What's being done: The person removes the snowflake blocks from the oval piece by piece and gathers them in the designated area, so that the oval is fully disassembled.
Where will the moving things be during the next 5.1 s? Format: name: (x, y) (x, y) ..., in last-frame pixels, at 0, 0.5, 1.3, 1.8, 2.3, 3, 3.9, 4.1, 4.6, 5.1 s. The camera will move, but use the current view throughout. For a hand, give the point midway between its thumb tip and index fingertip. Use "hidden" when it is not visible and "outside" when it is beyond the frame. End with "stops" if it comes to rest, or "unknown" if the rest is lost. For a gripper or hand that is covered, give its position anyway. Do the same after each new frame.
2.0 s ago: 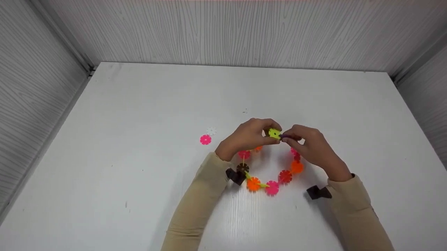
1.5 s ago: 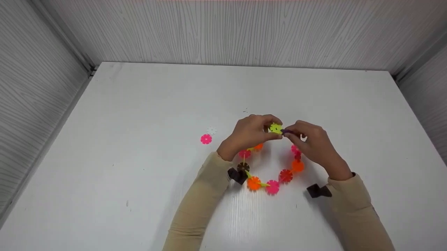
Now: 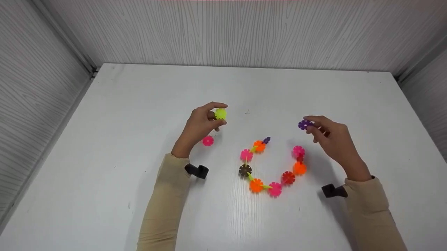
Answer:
yellow snowflake block: hidden (201, 119) (176, 129) (177, 137) (179, 141) (188, 137) (197, 134) stops
purple snowflake block: hidden (281, 130) (245, 140) (220, 149) (209, 159) (209, 155) stops

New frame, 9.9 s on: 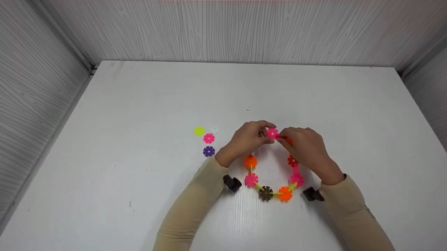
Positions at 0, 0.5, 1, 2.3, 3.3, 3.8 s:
pink snowflake block: (272, 133) (262, 125) (233, 108) (203, 117) stops
multicolored snowflake block chain: (284, 194) (297, 194) (296, 195) (296, 196) (295, 195) (302, 188)
left hand: (272, 131) (261, 123) (232, 105) (201, 114) (199, 112) (209, 98)
right hand: (275, 137) (276, 136) (278, 138) (281, 144) (284, 147) (285, 140)

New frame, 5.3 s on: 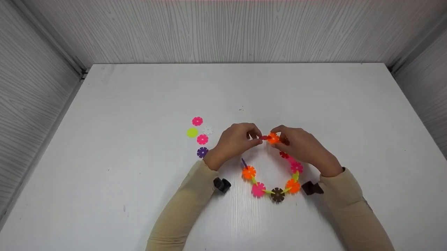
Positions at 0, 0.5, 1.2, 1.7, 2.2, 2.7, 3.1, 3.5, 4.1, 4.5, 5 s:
red snowflake block: (264, 137) (261, 141) (259, 138) (258, 134) (257, 133) (233, 118) (210, 111) (192, 115) (183, 122) stops
multicolored snowflake block chain: (293, 186) (291, 189) (293, 185) (293, 180) stops
left hand: (259, 137) (259, 140) (257, 138) (257, 134) (256, 133) (235, 116) (210, 107) (190, 110) (179, 118) (180, 118) (184, 114)
right hand: (269, 138) (267, 141) (270, 147) (269, 143) stops

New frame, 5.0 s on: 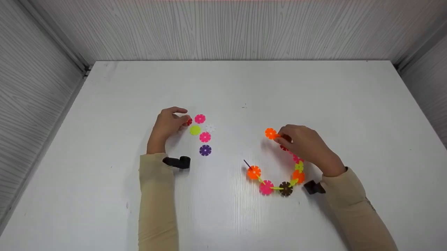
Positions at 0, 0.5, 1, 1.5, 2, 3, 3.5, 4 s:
orange snowflake block: (271, 133) (270, 134) (270, 135) (267, 136) (265, 139) (264, 142) (264, 138) (261, 139)
left hand: (186, 111) (225, 111) (261, 132) (266, 136) (264, 138) (263, 141) stops

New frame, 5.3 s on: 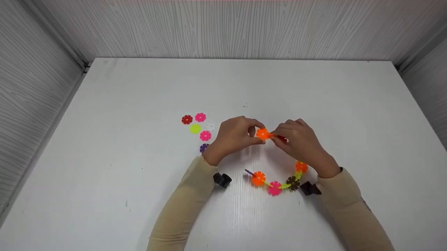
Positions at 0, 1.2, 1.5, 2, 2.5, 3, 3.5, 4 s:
orange snowflake block: (263, 134) (214, 113) (199, 113) (183, 119) (179, 122) (182, 123) (183, 128) (184, 129)
multicolored snowflake block chain: (301, 167) (311, 165) (310, 167) (310, 169) stops
left hand: (261, 133) (214, 111) (199, 110) (183, 117) (178, 120) (180, 121) (182, 125) (183, 119)
right hand: (268, 135) (281, 130) (280, 132) (280, 134) (280, 134) (279, 136) stops

